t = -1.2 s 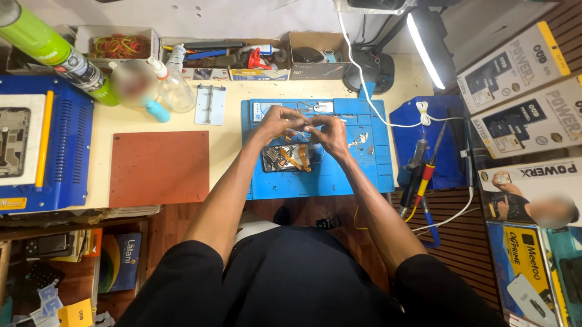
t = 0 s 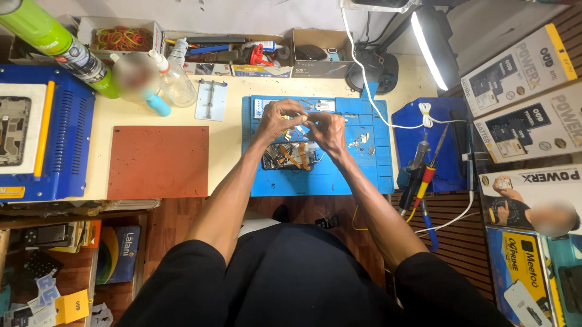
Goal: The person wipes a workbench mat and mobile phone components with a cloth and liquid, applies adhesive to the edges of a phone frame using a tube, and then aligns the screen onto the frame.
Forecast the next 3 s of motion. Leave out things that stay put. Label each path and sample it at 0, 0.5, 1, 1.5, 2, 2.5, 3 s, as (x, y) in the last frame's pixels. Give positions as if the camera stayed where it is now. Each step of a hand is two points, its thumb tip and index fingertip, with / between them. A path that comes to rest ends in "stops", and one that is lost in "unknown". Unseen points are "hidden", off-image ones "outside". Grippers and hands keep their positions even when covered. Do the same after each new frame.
left hand: (304, 120)/(304, 115) (306, 118)/(308, 110) (304, 113)/(304, 111) (296, 106)/(298, 101) (291, 109)/(295, 110) (296, 113)/(300, 113) (290, 124)/(289, 121)
right hand: (306, 121)/(306, 116) (306, 120)/(307, 117) (303, 120)/(305, 118) (304, 119)/(306, 111) (306, 118)/(309, 110) (304, 123)/(305, 114) (331, 137)/(335, 133)

